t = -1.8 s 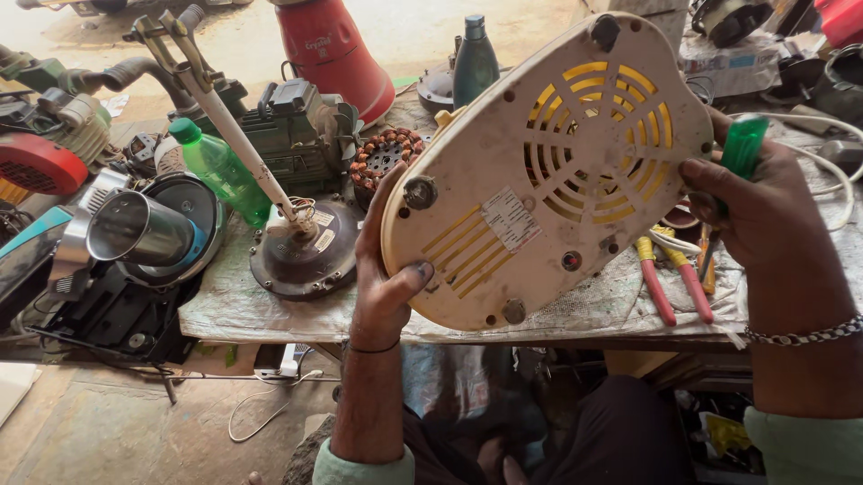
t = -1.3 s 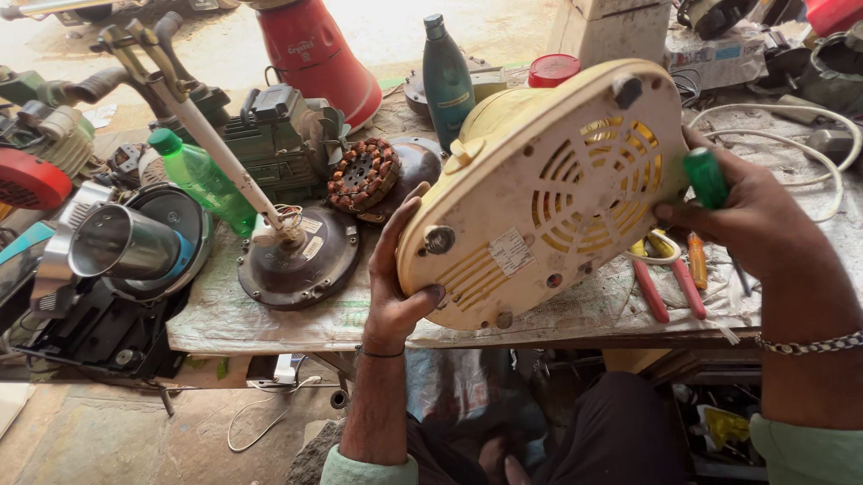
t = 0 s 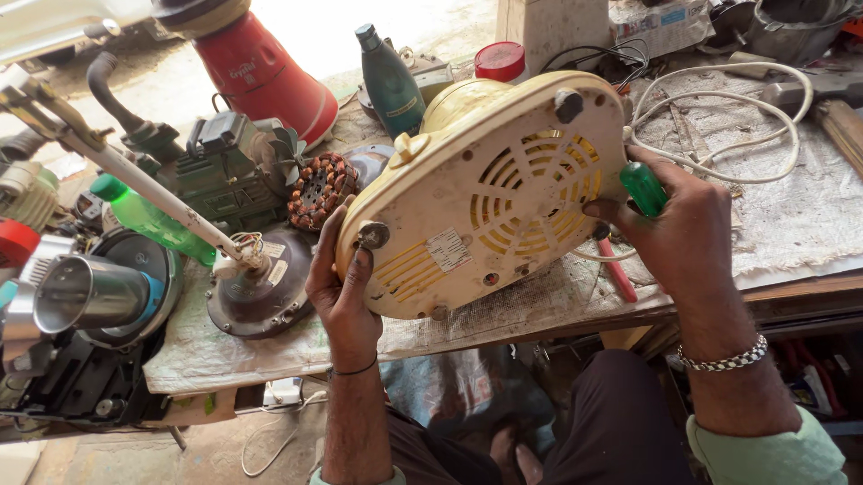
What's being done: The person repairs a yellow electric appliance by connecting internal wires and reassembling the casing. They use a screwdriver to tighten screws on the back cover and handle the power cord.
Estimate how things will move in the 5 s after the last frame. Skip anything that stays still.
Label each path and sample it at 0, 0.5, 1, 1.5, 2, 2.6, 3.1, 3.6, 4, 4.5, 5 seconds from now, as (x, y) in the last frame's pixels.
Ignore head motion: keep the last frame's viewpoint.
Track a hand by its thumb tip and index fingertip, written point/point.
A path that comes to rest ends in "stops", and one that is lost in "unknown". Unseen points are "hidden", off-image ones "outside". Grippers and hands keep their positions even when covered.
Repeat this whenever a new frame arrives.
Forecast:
yellow mixer grinder base: (488, 193) (475, 198) (524, 199) (526, 205) (526, 203) (525, 202) stops
green-handled screwdriver: (650, 198) (635, 203) (613, 361) (529, 407) (512, 404) (524, 400) (493, 406) (489, 389) (485, 393) (494, 384) (480, 377)
left hand: (365, 252)/(339, 210) (346, 259)/(325, 220) (439, 280)/(406, 234) (455, 285)/(410, 241) (442, 290)/(408, 241) (445, 287)/(410, 241) (435, 295)/(407, 254) (444, 343)/(430, 325) (457, 323)/(445, 322) (457, 297)/(387, 258) (465, 268)/(411, 228)
right hand: (589, 208)/(623, 147) (575, 215)/(615, 154) (605, 358)/(608, 318) (510, 430)/(524, 421) (504, 439)/(530, 469) (522, 442)/(564, 436) (496, 442)/(508, 479) (525, 443)/(542, 454) (500, 462)/(525, 465) (495, 443)/(523, 443) (493, 442)/(499, 430)

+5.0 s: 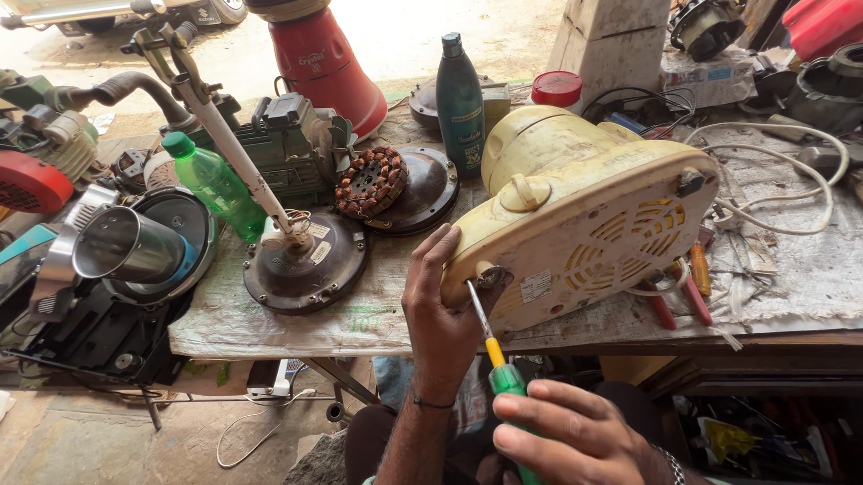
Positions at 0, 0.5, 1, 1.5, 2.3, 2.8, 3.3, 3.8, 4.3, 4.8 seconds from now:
yellow mixer grinder base: (570, 220) (571, 219) (572, 218) (571, 217) (571, 219) (572, 217) (570, 218) (571, 218) (570, 217) (532, 204)
green-handled screwdriver: (508, 383) (538, 383) (518, 383) (531, 384) (522, 385) (525, 378) (515, 388) (510, 387) (513, 383) (781, 345)
left hand: (504, 276)/(457, 230) (508, 277)/(459, 232) (507, 278)/(461, 232) (505, 275)/(459, 231) (508, 276)/(461, 232) (505, 275)/(459, 233) (505, 274)/(458, 234) (509, 276)/(458, 233) (508, 276)/(457, 231) (427, 224)/(394, 188)
right hand: (514, 449)/(527, 436) (524, 423)/(556, 405) (524, 416)/(532, 410) (521, 403)/(536, 393) (509, 402)/(528, 409) (507, 394)/(515, 399) (522, 436)/(512, 403) (518, 440)/(510, 400) (517, 449)/(514, 399) (745, 344)/(784, 335)

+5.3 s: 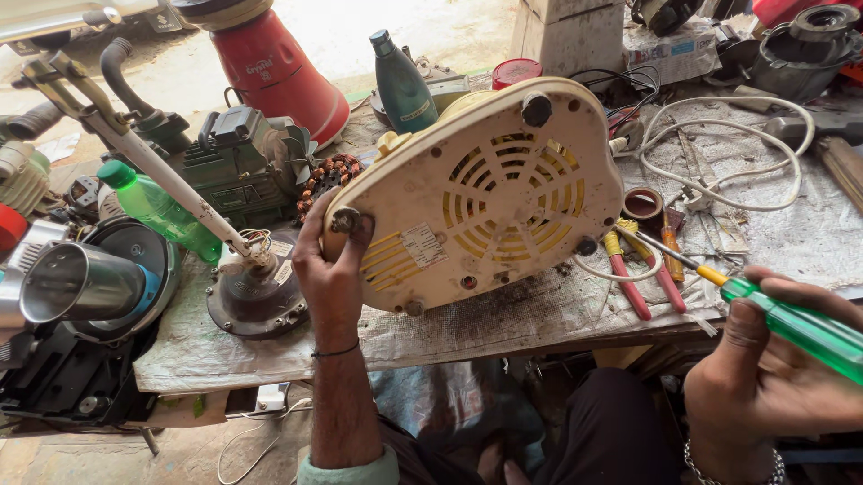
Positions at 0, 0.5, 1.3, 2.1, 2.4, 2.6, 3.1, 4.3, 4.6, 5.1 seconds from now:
yellow mixer grinder base: (483, 197) (486, 166) (499, 143) (506, 149) (500, 172) (494, 189) (488, 204) (487, 211) (489, 212) (485, 218)
green-handled screwdriver: (755, 302) (851, 305) (677, 289) (381, 316) (467, 381) (643, 250) (668, 149) (642, 171) (663, 152) (682, 162)
left hand: (367, 218)/(342, 192) (365, 172)/(342, 151) (386, 128)/(356, 117) (391, 152)/(367, 137) (380, 188)/(350, 161) (382, 206)/(351, 178) (376, 228)/(344, 199) (384, 244)/(348, 210) (386, 245)/(350, 210) (622, 196)/(601, 113)
right hand: (751, 294)/(806, 300) (785, 267)/(794, 273) (613, 279)/(641, 269) (391, 302)/(391, 302) (451, 360)/(444, 333) (587, 212)/(586, 201) (599, 136)/(606, 132) (588, 145)/(597, 135) (587, 137)/(602, 131) (613, 172)/(620, 149)

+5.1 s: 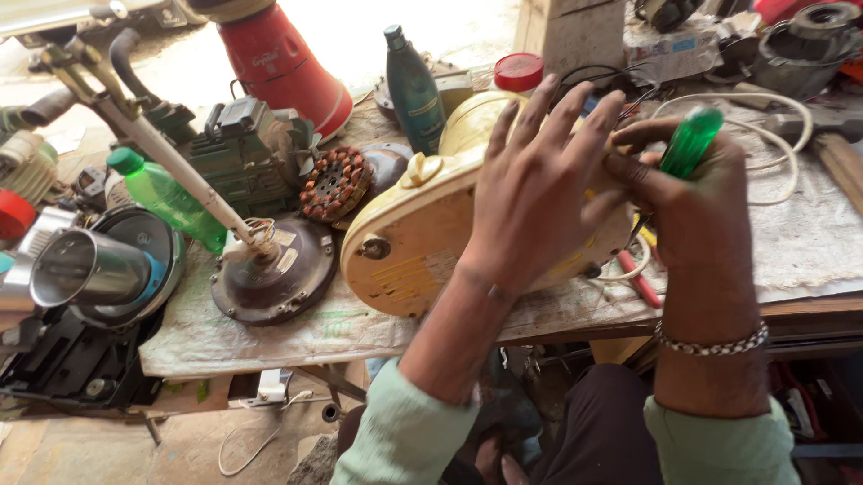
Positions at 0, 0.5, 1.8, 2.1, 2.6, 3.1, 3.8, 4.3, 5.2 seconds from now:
green-handled screwdriver: (681, 156) (775, 215) (682, 201) (681, 200) (686, 203) (704, 187) (688, 187) stops
left hand: (622, 189)/(601, 106) (582, 149)/(539, 85) (591, 144)/(549, 88) (597, 145)/(554, 89) (602, 148)/(559, 93) (609, 146)/(557, 95) (604, 144)/(557, 92) (602, 144)/(558, 88) (608, 147)/(561, 95)
right hand: (613, 166)/(621, 143) (742, 234)/(811, 205) (654, 192)/(829, 213) (657, 195)/(807, 230) (647, 201)/(820, 231) (679, 192)/(836, 212) (658, 188)/(820, 218) (656, 194)/(812, 229) (648, 187)/(800, 220)

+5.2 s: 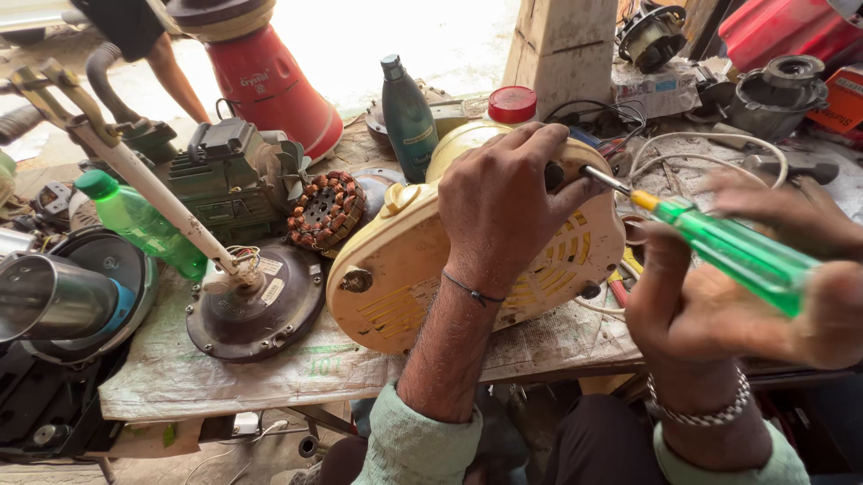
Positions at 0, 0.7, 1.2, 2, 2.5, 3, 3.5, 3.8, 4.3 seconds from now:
green-handled screwdriver: (701, 233) (668, 248) (695, 261) (678, 260) (680, 249) (692, 265) (753, 337) (691, 345) (685, 339)
left hand: (603, 184)/(558, 131) (597, 180)/(560, 127) (596, 195)/(566, 138) (589, 196)/(565, 142) (585, 192)/(561, 137) (591, 211)/(568, 152) (546, 160)/(516, 106) (531, 155)/(499, 106) (534, 153)/(502, 104)
right hand: (650, 228)/(818, 276) (631, 230)/(731, 266) (653, 249)/(762, 287) (636, 243)/(736, 266) (638, 236)/(740, 267) (674, 265)/(791, 299) (747, 340)/(827, 357) (671, 341)/(780, 363) (660, 331)/(743, 382)

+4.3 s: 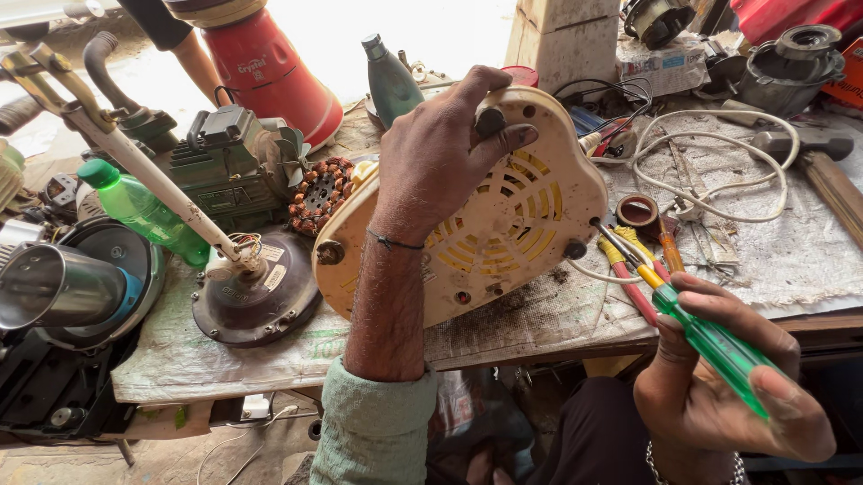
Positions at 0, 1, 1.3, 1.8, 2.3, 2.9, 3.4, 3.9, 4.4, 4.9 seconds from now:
green-handled screwdriver: (688, 319) (695, 308) (680, 313) (665, 311) (684, 302) (689, 301) (666, 304) (678, 299) (687, 287) (682, 287)
left hand: (535, 134)/(501, 84) (535, 138)/(501, 88) (537, 138)/(504, 87) (537, 138)/(504, 87) (539, 138)/(504, 87) (538, 140)/(507, 85) (542, 142)/(511, 86) (552, 144)/(522, 85) stops
right hand: (663, 312)/(745, 361) (655, 314)/(776, 365) (665, 311)/(786, 370) (620, 322)/(699, 334) (653, 297)/(784, 338) (636, 303)/(757, 335) (623, 307)/(729, 354) (660, 303)/(775, 334) (663, 292)/(798, 338) (655, 285)/(725, 311)

